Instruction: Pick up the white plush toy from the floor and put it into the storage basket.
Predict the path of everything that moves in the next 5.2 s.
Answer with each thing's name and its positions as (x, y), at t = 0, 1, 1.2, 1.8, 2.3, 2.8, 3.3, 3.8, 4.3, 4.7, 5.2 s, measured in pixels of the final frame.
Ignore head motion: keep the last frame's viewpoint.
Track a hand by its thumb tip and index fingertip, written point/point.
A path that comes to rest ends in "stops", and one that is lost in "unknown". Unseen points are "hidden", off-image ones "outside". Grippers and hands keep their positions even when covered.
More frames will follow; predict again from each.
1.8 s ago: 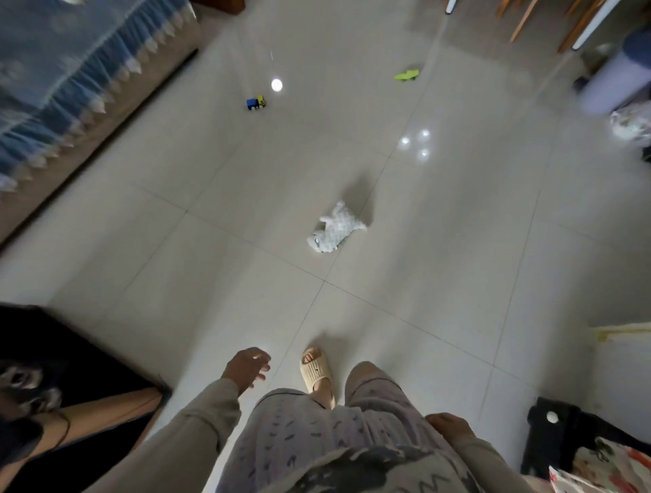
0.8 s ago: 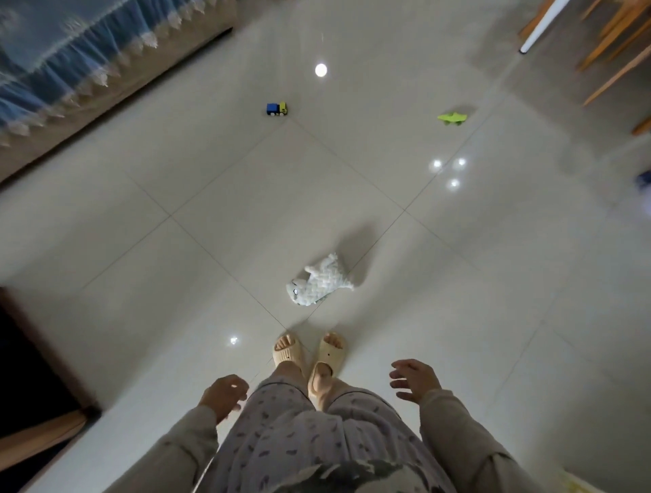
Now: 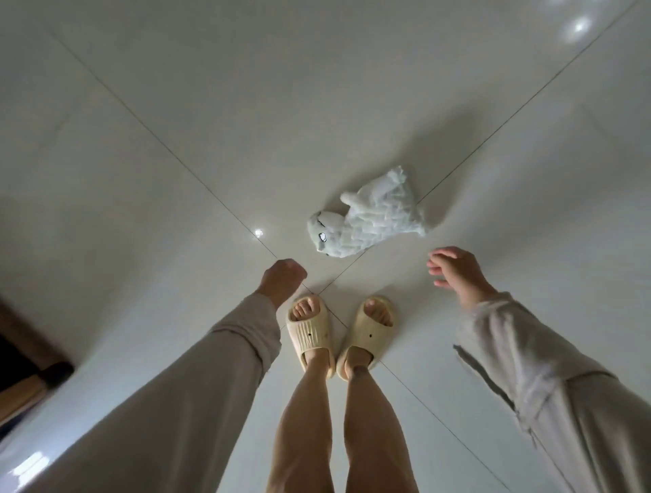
white plush toy: (368, 218) (401, 434) hidden hidden hidden hidden hidden hidden hidden hidden hidden
left hand: (300, 273)/(304, 275) (175, 346)/(217, 338) unknown
right hand: (432, 257)/(426, 254) (641, 432)/(583, 417) unknown

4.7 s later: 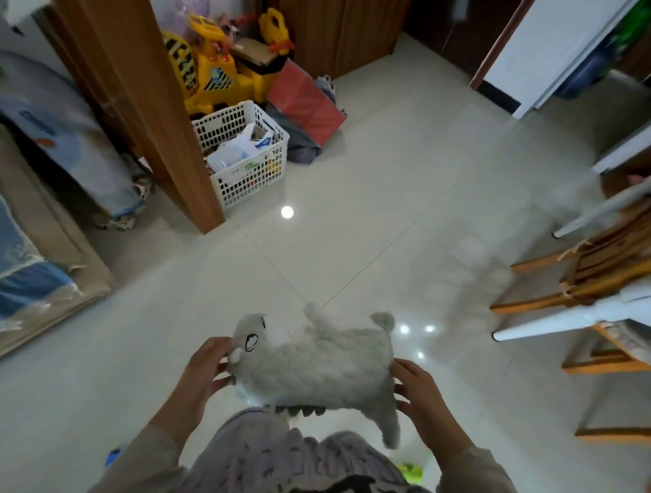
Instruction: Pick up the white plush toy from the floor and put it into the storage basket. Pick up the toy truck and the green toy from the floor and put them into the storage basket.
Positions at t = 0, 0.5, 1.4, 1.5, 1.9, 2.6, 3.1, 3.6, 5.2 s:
white plush toy: (315, 368) (344, 221) (295, 113) (288, 101) (270, 65) (244, 82) (225, 134) (224, 144) (229, 92)
left hand: (233, 341)/(242, 344) (277, 211)/(282, 212) (244, 121)/(248, 120) (239, 107)/(242, 106) (225, 70)/(226, 74) (211, 94)/(211, 104) (202, 143)/(199, 154) (207, 156)/(199, 161) (299, 147)/(298, 144)
right hand: (387, 366)/(377, 365) (405, 234)/(396, 236) (333, 110)/(329, 117) (327, 101)/(323, 110) (308, 70)/(304, 78) (273, 81)/(272, 85) (247, 128)/(244, 128) (247, 143)/(245, 146) (275, 84)/(279, 84)

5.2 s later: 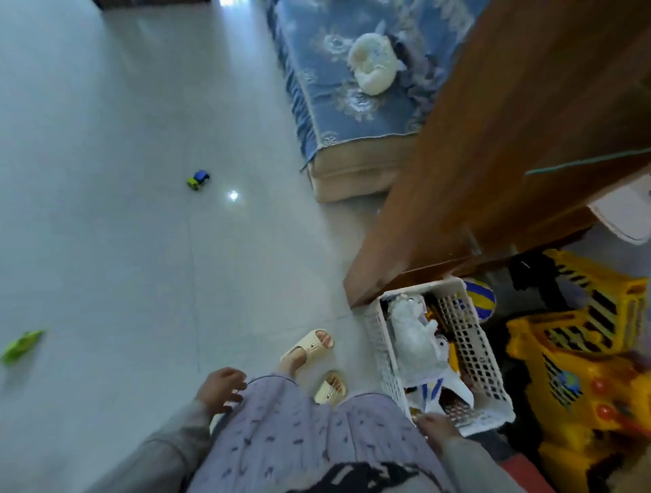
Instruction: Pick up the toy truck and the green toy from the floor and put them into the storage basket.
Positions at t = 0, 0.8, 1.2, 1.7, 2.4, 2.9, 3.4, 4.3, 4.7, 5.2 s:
blue and yellow toy truck: (198, 180) (198, 180) (198, 180) (198, 180) (198, 180) (198, 180) (198, 180) (174, 139) (154, 77) (143, 66)
left hand: (241, 382)/(246, 384) (150, 385)/(155, 387) (95, 254)/(102, 252) (104, 218)/(109, 217) (62, 117)/(68, 118) (89, 126)/(93, 127) (146, 162)/(150, 162) (121, 159)/(126, 158) (65, 103)/(68, 102) (53, 142)/(60, 141)
right hand: (419, 428)/(413, 436) (301, 292)/(295, 294) (281, 259)/(276, 260) (223, 155)/(218, 151) (189, 109)/(186, 111) (170, 102)/(171, 109) (192, 151)/(191, 150) (171, 141)/(179, 140) (151, 78)/(163, 81) (142, 68)/(153, 71)

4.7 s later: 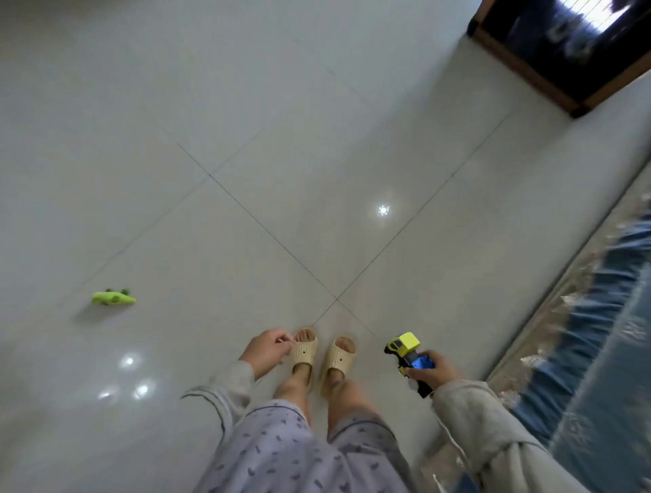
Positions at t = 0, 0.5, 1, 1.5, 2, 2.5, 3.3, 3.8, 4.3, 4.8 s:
blue and yellow toy truck: (410, 358) (412, 359) (268, 339) (172, 315) (103, 265) outside (107, 257) (118, 259) outside outside
green crocodile toy: (113, 298) (113, 298) (113, 298) (113, 298) (113, 298) (113, 298) (112, 299) (120, 295) outside outside
left hand: (289, 346)/(292, 348) (218, 435)/(228, 432) outside outside outside outside (83, 298)/(91, 303) (96, 286)/(101, 290) outside outside
right hand: (403, 373)/(415, 362) (407, 375)/(417, 361) (271, 355)/(274, 337) (169, 327)/(179, 324) (97, 276)/(117, 272) outside/(8, 234) (105, 261)/(111, 258) (117, 264)/(122, 261) outside/(11, 245) outside

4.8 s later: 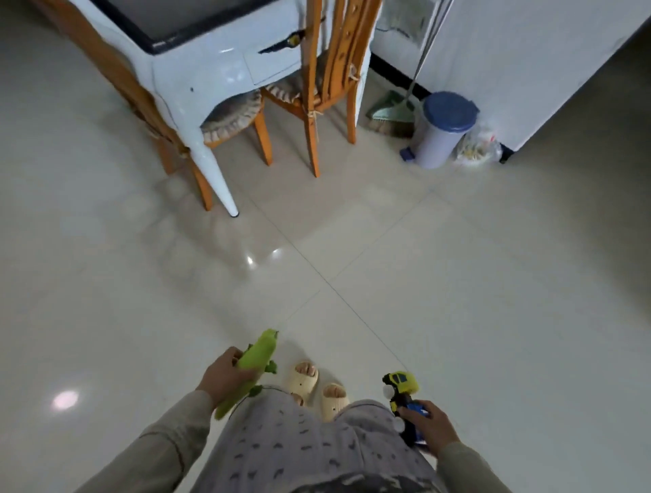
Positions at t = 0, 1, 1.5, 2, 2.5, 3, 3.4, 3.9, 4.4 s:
blue and yellow toy truck: (406, 405) (255, 354) (136, 329) outside outside outside outside outside outside
green crocodile toy: (248, 370) outside outside outside outside outside outside outside outside
left hand: (260, 369)/(249, 367) outside outside outside outside outside outside outside outside
right hand: (398, 415)/(405, 410) (253, 365)/(261, 354) (129, 342)/(150, 331) outside outside outside outside outside outside

